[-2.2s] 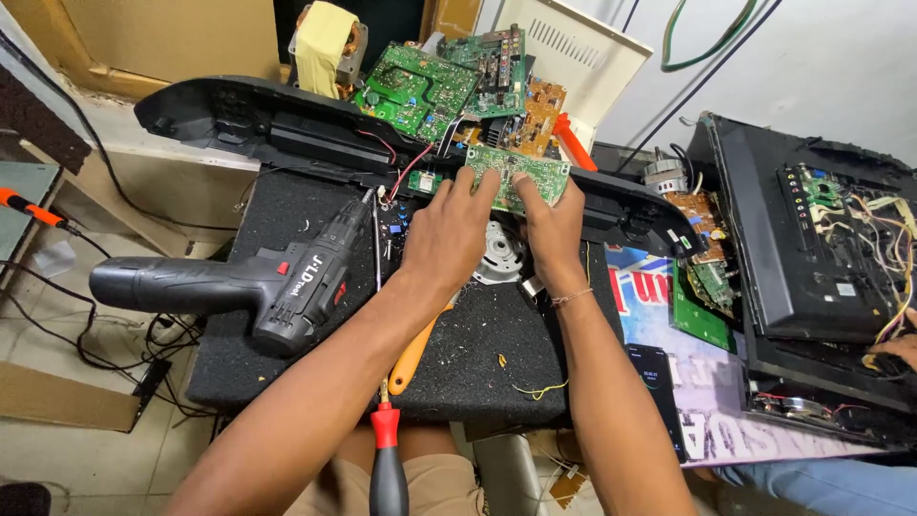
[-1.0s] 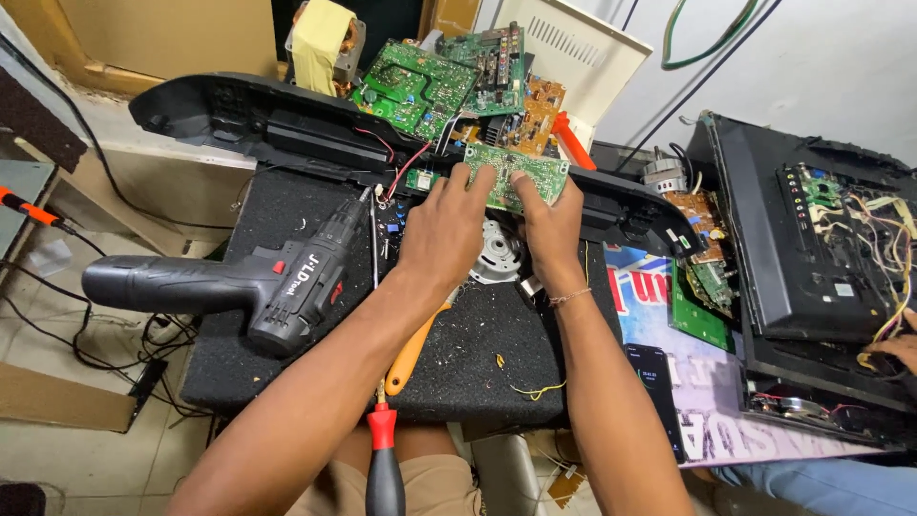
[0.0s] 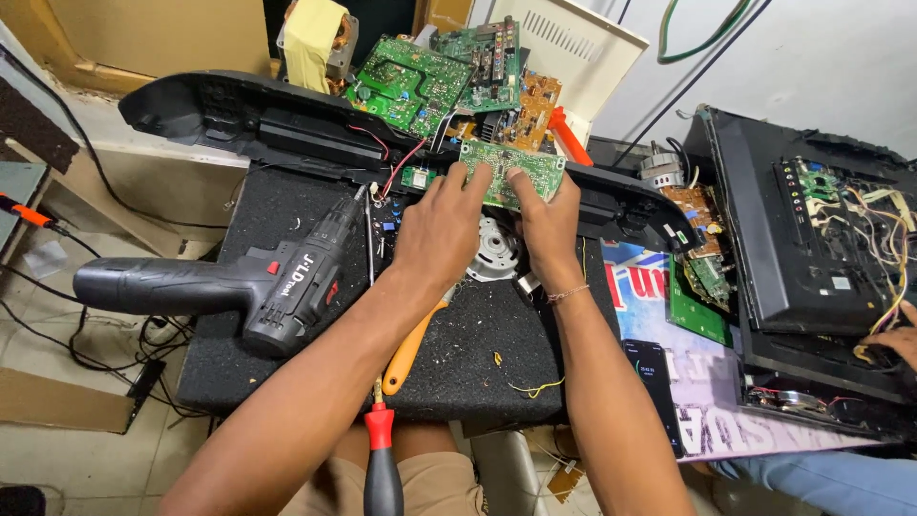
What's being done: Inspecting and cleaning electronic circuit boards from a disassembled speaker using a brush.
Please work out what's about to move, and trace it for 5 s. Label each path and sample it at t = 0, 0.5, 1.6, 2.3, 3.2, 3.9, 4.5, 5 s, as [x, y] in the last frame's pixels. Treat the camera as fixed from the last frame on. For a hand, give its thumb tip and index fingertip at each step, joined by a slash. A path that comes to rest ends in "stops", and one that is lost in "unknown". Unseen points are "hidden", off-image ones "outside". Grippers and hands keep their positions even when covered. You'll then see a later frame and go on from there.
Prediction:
small pale yellow cleaning pad: hidden [438, 155] [457, 163] [464, 177] stops
left hand: [461, 203]/[482, 195] [456, 157]/[437, 138] [471, 165]/[464, 162] [467, 179]/[469, 175] [466, 186]/[461, 174] [468, 189]/[462, 179] stops

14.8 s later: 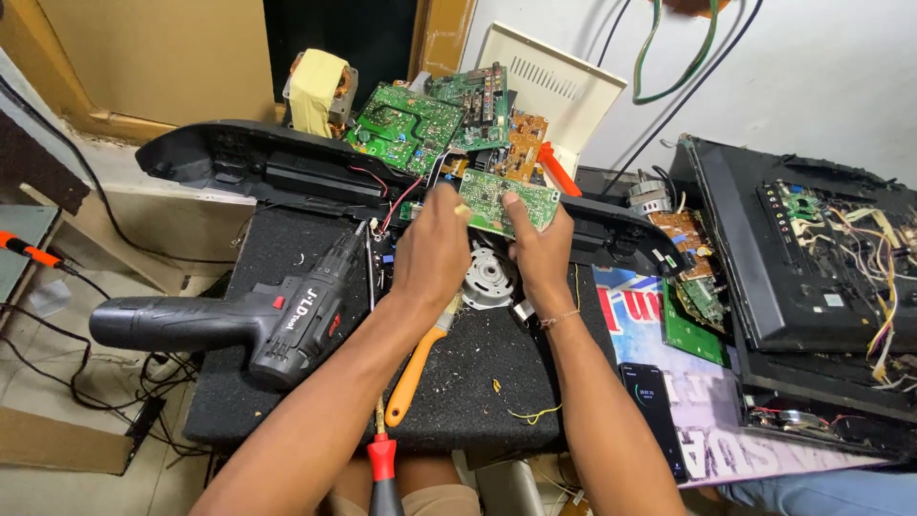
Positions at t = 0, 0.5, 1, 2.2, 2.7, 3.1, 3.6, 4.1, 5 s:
small green circuit board: [506, 204] [510, 202] [510, 203] [517, 197] [524, 193] [528, 198] [524, 205] [513, 214] [501, 217]
small pale yellow cleaning pad: [461, 211] [442, 213] [445, 215] [448, 219] [456, 221] stops
left hand: [459, 216]/[464, 212] [481, 208]/[451, 196] [481, 215]/[455, 205] [461, 212]/[459, 201] [474, 216]/[466, 211] [476, 216]/[467, 219] [467, 218]/[458, 219] [445, 206]/[451, 208] [464, 226]/[464, 216]
right hand: [507, 196]/[513, 210] [514, 188]/[521, 206] [514, 189]/[521, 207] [545, 196]/[531, 164] [561, 193]/[538, 153] [603, 189]/[558, 144] [588, 202]/[553, 149] [536, 198]/[539, 180] [520, 196]/[520, 182]

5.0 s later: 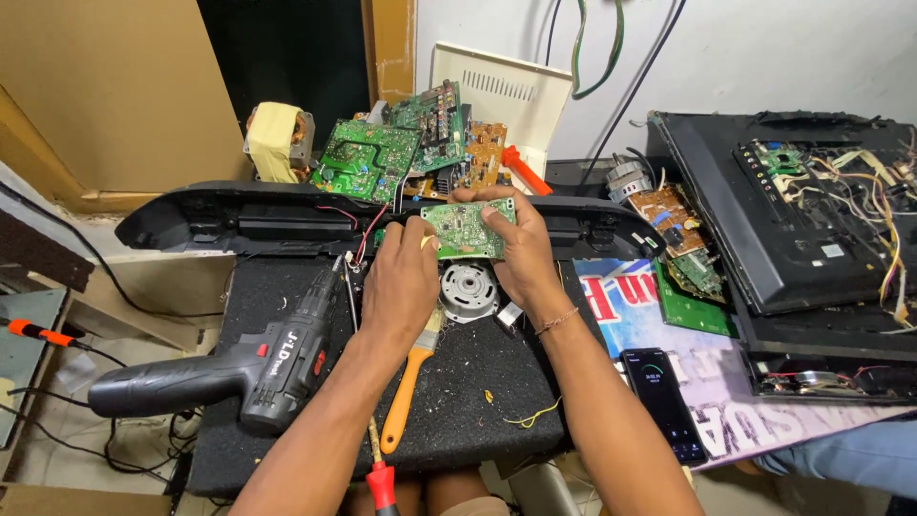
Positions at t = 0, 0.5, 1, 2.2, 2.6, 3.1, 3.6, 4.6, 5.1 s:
small green circuit board: [468, 229] [461, 246] [466, 260] stops
small pale yellow cleaning pad: [427, 241] [422, 252] [414, 269] [422, 271] [419, 269] hidden hidden hidden hidden
left hand: [431, 245]/[431, 236] [427, 253]/[426, 245] [424, 268]/[423, 262] [431, 269]/[430, 268] stops
right hand: [483, 206]/[481, 193] [468, 237]/[447, 207] [486, 247]/[476, 229] [476, 230]/[468, 234] stops

